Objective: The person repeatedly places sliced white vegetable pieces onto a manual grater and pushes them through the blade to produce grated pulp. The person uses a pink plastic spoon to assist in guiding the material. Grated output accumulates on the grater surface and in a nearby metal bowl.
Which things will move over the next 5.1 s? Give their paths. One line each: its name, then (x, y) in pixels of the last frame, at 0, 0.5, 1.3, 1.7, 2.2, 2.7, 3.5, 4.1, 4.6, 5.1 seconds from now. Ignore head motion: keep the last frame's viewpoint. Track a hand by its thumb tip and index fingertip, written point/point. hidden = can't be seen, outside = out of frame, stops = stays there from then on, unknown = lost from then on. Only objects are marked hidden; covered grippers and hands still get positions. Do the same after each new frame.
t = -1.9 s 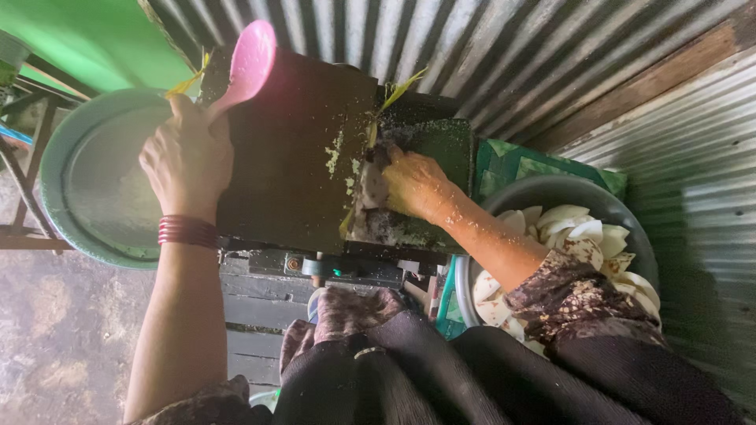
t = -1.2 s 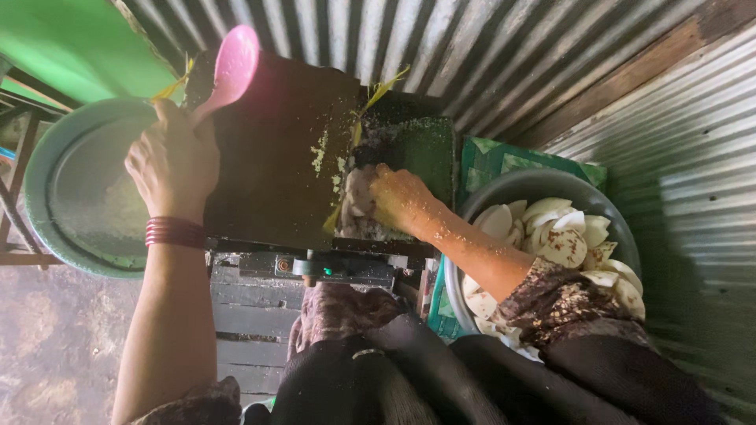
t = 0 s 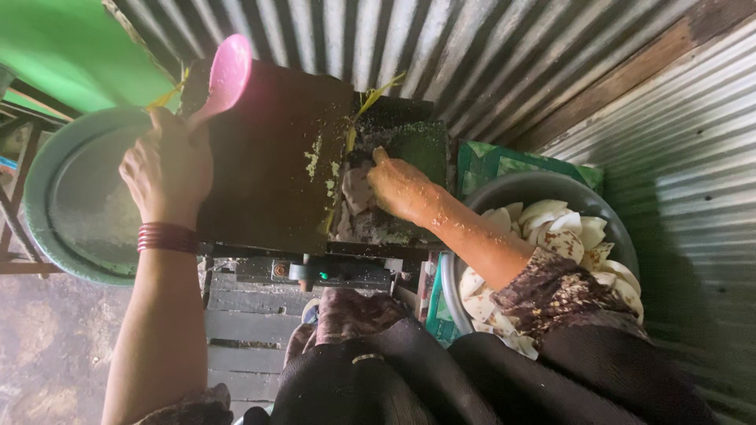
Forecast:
white vegetable slices: hidden hidden hidden hidden hidden hidden (503, 224) (389, 179) (373, 206) (372, 197)
left hand: (200, 125)/(167, 125) (196, 123)/(168, 127) (202, 123)/(157, 115) (198, 126)/(166, 123) (202, 121)/(170, 125) (200, 121)/(152, 114) (189, 130)/(167, 128) (190, 119)/(157, 123) (202, 123)/(163, 124) (202, 122)/(171, 129)
right hand: (385, 190)/(384, 186) (376, 192)/(370, 185) (378, 192)/(377, 189) (367, 199)/(375, 191) (361, 203)/(368, 192) (358, 203)/(361, 200) (507, 226)/(502, 210) (413, 188)/(388, 177) (382, 214)/(373, 208) (388, 207)/(380, 197)

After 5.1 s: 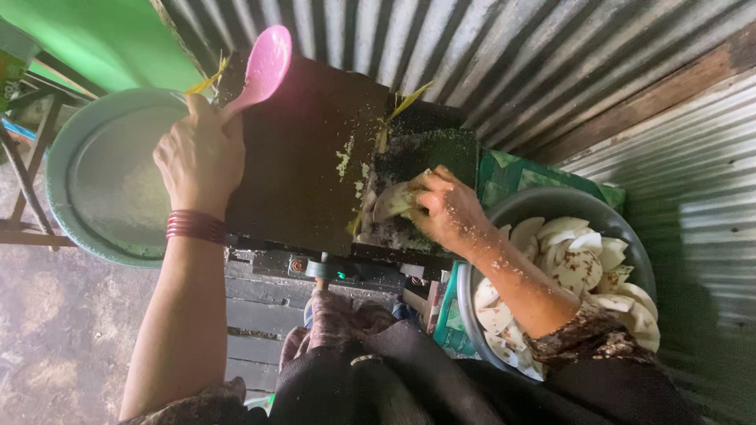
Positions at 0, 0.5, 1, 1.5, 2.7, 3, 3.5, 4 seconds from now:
white vegetable slices: (396, 199) (382, 203) (384, 201) (384, 193) (377, 201) (375, 205) stops
left hand: (234, 110)/(202, 115) (233, 114)/(203, 115) (234, 111)/(188, 101) (233, 111)/(190, 104) (231, 113)/(187, 99) (231, 113)/(199, 111) (233, 114)/(195, 109) (233, 114)/(203, 112)
right hand: (412, 212)/(405, 200) (398, 220)/(389, 207) (400, 202)/(391, 188) (401, 202)/(388, 195) (400, 215)/(401, 209) (385, 221)/(389, 208) (396, 212)/(398, 206) (398, 213)/(393, 207)

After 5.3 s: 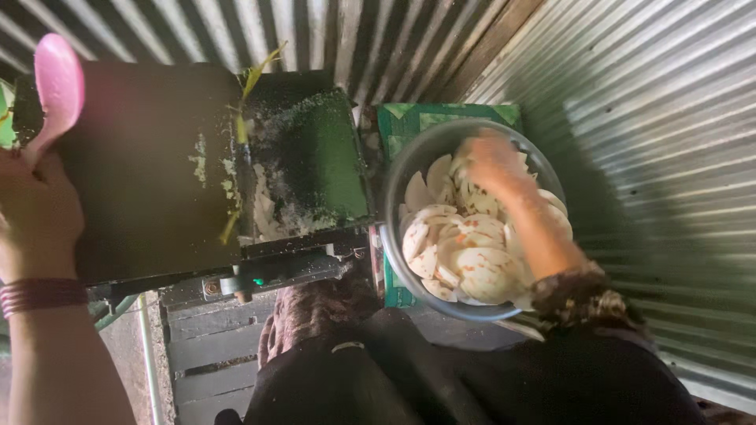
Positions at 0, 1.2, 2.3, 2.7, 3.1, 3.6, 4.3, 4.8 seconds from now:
pink plastic spoon: (58, 96) (48, 94) (57, 105) (62, 106) stops
white vegetable slices: hidden (443, 162) (274, 168) (269, 176) (268, 177) (277, 179) stops
left hand: (45, 157)/(35, 167) (45, 141)/(25, 157) (43, 155)/outside (44, 158)/(1, 169) (44, 158)/outside (45, 156)/(9, 169) (57, 158)/(2, 166) (51, 159)/(2, 169)
right hand: (462, 163)/(458, 148) (442, 167)/(442, 128) (277, 186)/(268, 143) (277, 195)/(270, 153) (270, 199)/(260, 155) (299, 191)/(294, 174) (276, 195)/(276, 168) (301, 196)/(302, 177)

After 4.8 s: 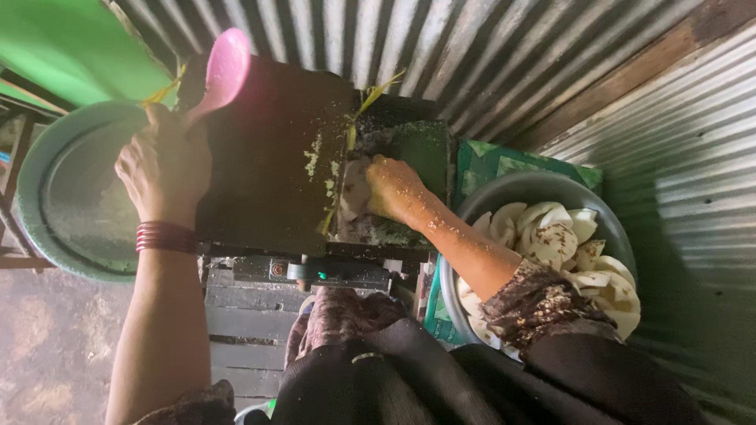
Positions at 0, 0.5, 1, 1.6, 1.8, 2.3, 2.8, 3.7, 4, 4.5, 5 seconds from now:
white vegetable slices: (356, 187) (354, 191) (352, 199) (357, 195) (357, 197) (354, 205) hidden hidden hidden hidden hidden
brown-speckled white vegetable slices: hidden hidden hidden hidden hidden hidden hidden (531, 179) (396, 181) (367, 167) (382, 175)
left hand: (198, 119)/(159, 118) (199, 122)/(158, 114) (198, 119)/(160, 116) (200, 123)/(156, 113) (200, 121)/(162, 117) (203, 122)/(167, 119) (207, 106)/(192, 109) (204, 113)/(162, 117) (191, 114)/(167, 126) (204, 118)/(161, 115) (203, 119)/(166, 122)
right hand: (374, 202)/(379, 186) (360, 210)/(371, 194) (361, 211)/(365, 202) (368, 211)/(370, 200) (366, 214)/(371, 202) (360, 210)/(369, 206) (415, 183)/(403, 164) (543, 208)/(547, 165) (399, 204)/(399, 152) (373, 188)/(380, 159) (382, 192)/(374, 154)

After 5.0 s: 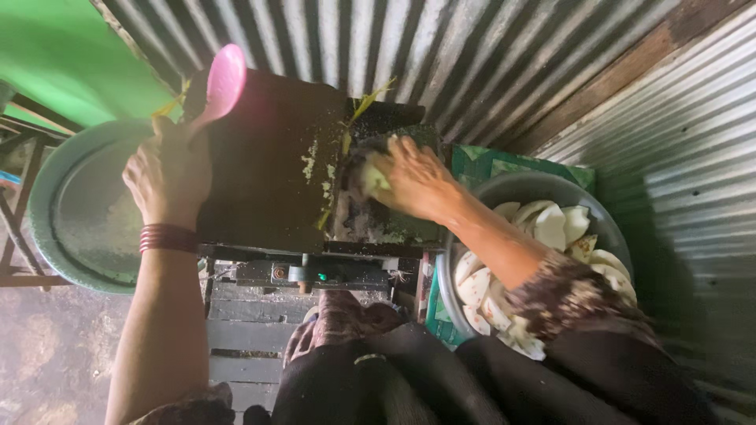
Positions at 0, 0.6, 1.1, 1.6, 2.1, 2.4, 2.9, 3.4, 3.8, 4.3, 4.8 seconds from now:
brown-speckled white vegetable slices: (376, 176) (357, 197) (365, 191) (356, 193) (355, 194) (354, 197) (354, 199) stops
right hand: (376, 193)/(367, 156) (371, 214)/(366, 187) (369, 209)/(363, 166) (361, 203)/(362, 172) (359, 213)/(357, 172) (361, 206)/(364, 188) (367, 207)/(366, 186) (368, 214)/(379, 207) (368, 212)/(373, 205) (364, 216)/(366, 205) (369, 214)/(364, 208)

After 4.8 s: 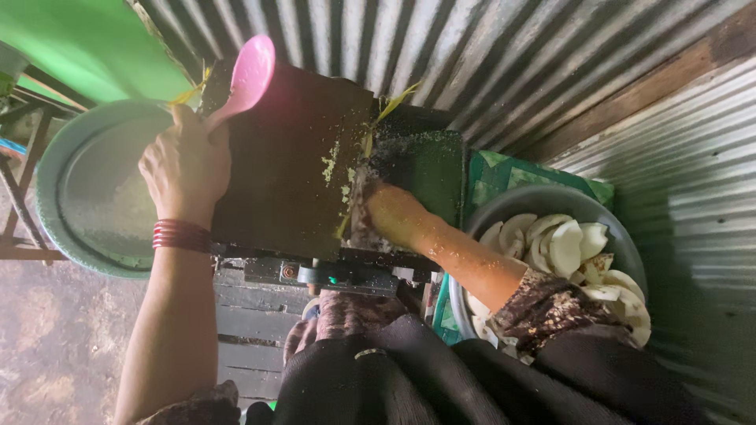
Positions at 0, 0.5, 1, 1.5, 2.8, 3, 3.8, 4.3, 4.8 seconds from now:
pink plastic spoon: (247, 84) (246, 82) (250, 82) (243, 70) (230, 79) (233, 79) (234, 83) (238, 85) (242, 83)
left hand: (221, 121)/(182, 116) (218, 123)/(187, 122) (220, 120)/(190, 121) (217, 119)/(180, 115) (204, 118)/(167, 117) (204, 116)/(167, 114) (210, 120)/(165, 111) (212, 123)/(175, 119) (214, 121)/(183, 124)
right hand: (380, 218)/(374, 211) (386, 214)/(385, 209) (378, 214)/(378, 213) (366, 199)/(369, 187) (383, 208)/(361, 198) (390, 197)/(355, 196) (383, 195)/(385, 161) (384, 212)/(389, 199) (369, 212)/(372, 206)

